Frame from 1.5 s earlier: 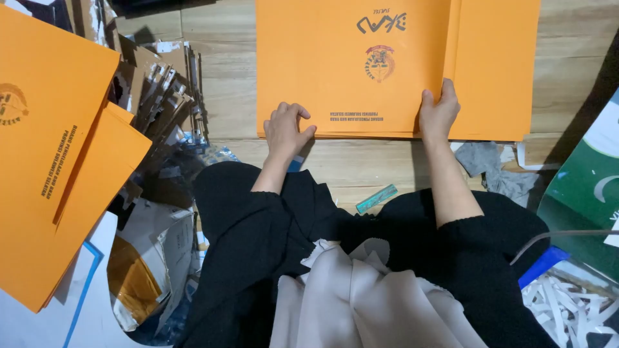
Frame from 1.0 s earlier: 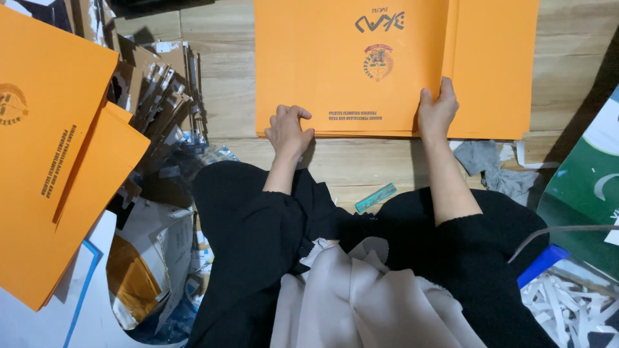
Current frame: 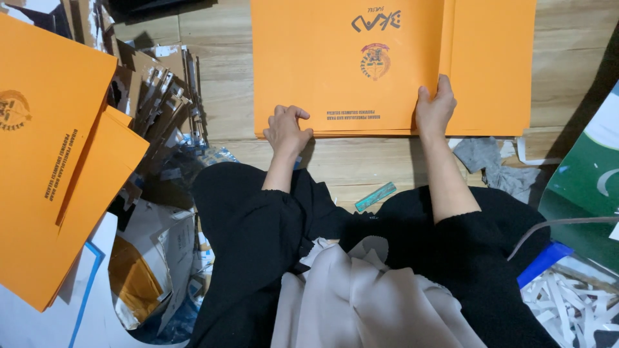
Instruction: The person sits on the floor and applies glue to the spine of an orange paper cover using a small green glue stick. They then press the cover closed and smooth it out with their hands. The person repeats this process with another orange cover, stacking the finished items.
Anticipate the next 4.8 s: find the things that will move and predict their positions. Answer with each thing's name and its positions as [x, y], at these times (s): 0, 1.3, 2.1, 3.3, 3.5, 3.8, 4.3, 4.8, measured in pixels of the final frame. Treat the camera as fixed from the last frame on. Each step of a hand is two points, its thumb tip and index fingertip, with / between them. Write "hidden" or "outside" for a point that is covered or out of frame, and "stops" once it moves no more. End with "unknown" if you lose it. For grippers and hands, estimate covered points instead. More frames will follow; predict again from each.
orange printed paper cover: [351, 54] [351, 52] [351, 52] [525, 31] [509, 32] [435, 38] [129, 75] [12, 130]
left hand: [310, 133]/[305, 120] [308, 131]/[306, 118] [312, 132]/[305, 118] [248, 109]/[248, 103] [248, 108]/[250, 103] [250, 106]/[255, 103] [263, 118]/[273, 120] [298, 139]/[297, 141]
right hand: [425, 88]/[430, 78] [426, 86]/[431, 76] [425, 87]/[431, 76] [510, 80]/[525, 66] [494, 78]/[516, 66] [454, 69]/[466, 58] [227, 73]/[228, 39] [237, 143]/[233, 130]

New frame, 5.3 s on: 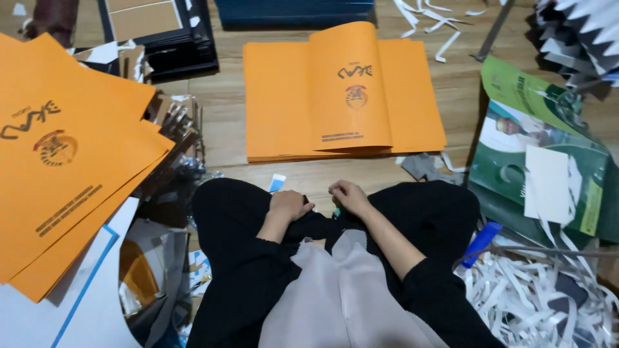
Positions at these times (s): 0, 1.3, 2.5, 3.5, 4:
small green glue stick: [338, 210] [319, 189] [320, 195] stops
left hand: [314, 204]/[298, 207] [317, 206]/[302, 208] [318, 204]/[301, 208] [318, 202]/[307, 204] [317, 201]/[312, 201]
right hand: [332, 191]/[329, 189] [322, 197]/[327, 190] [323, 207]/[324, 194] stops

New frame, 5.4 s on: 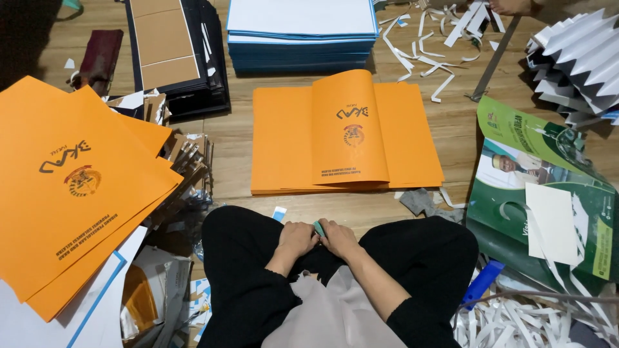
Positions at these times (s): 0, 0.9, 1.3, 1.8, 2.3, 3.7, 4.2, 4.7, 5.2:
orange printed paper cover: [349, 128] [349, 128] [349, 130] [349, 143] [347, 145] [334, 143] stops
left hand: [317, 235]/[311, 235] [286, 181]/[288, 179] [279, 169]/[281, 155] [290, 167]/[289, 147] [285, 158]/[279, 139] [301, 166]/[298, 144] [302, 166]/[299, 144] stops
right hand: [322, 240]/[320, 224] [336, 196]/[335, 183] [372, 145]/[379, 132] [359, 149]/[372, 130] [355, 147]/[368, 128] [343, 153]/[355, 132] stops

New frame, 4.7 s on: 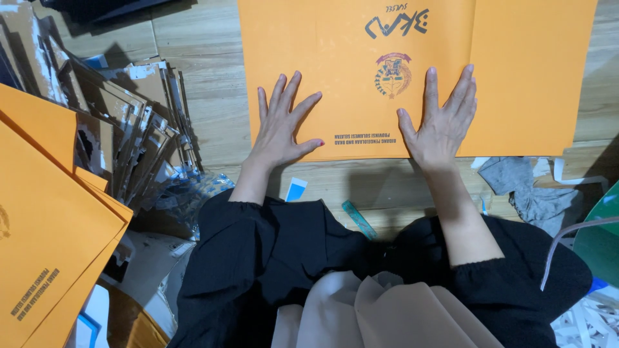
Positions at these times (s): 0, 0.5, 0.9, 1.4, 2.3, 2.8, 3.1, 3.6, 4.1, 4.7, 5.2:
left hand: [325, 140]/[320, 94] [327, 143]/[321, 96] [327, 143]/[321, 97] [327, 143]/[322, 96] [327, 144]/[321, 97] [327, 144]/[321, 98] [327, 144]/[321, 98] [325, 139]/[321, 96] [325, 140]/[321, 96] [320, 140]/[322, 97] [352, 141]/[345, 104]

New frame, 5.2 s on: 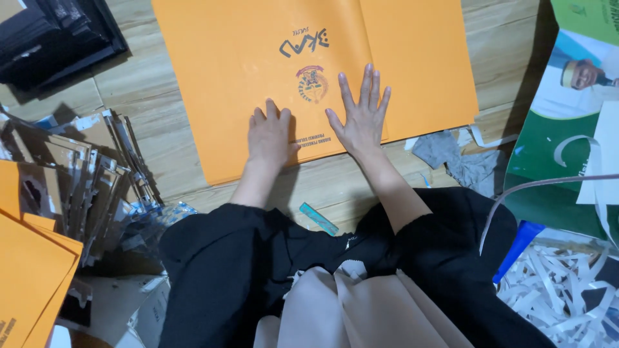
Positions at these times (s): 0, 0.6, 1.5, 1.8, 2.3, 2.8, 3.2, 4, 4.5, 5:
left hand: [298, 147]/[283, 116] [288, 137]/[297, 98] [290, 135]/[315, 98] [290, 132]/[314, 101] [293, 125]/[315, 100] [296, 125]/[315, 100] [288, 137]/[314, 99] [298, 120]/[318, 98] [292, 122]/[317, 97] [260, 163]/[246, 139]
right hand: [328, 108]/[342, 74] [329, 110]/[347, 76] [374, 119]/[386, 121] [375, 90]/[387, 91] [367, 42]/[379, 43] outside outside [382, 96]/[394, 97] [387, 139]/[399, 137] [369, 184]/[381, 173]

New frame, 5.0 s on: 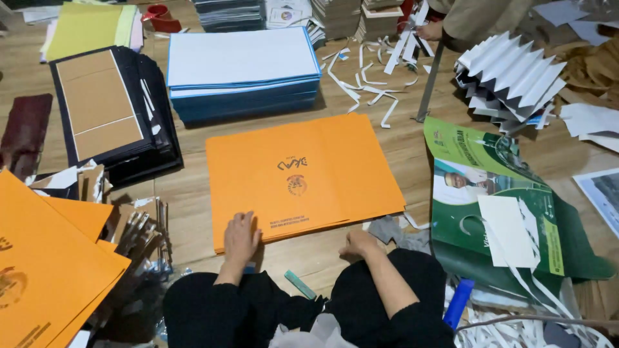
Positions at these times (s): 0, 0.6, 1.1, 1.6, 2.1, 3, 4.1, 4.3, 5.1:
left hand: [259, 231]/[252, 213] [243, 275]/[235, 277] [243, 271]/[238, 270] [246, 272]/[235, 270] [239, 274]/[230, 274] [251, 272]/[240, 276] [262, 234]/[236, 210] [263, 238]/[237, 211] [266, 250]/[238, 220]
right hand: [340, 255]/[349, 248] [343, 274]/[347, 262] [344, 291]/[342, 275] [324, 297]/[336, 283] [322, 291]/[332, 280] [317, 289]/[337, 284] [307, 215]/[323, 187] [314, 225]/[329, 190] [329, 207]/[338, 182]

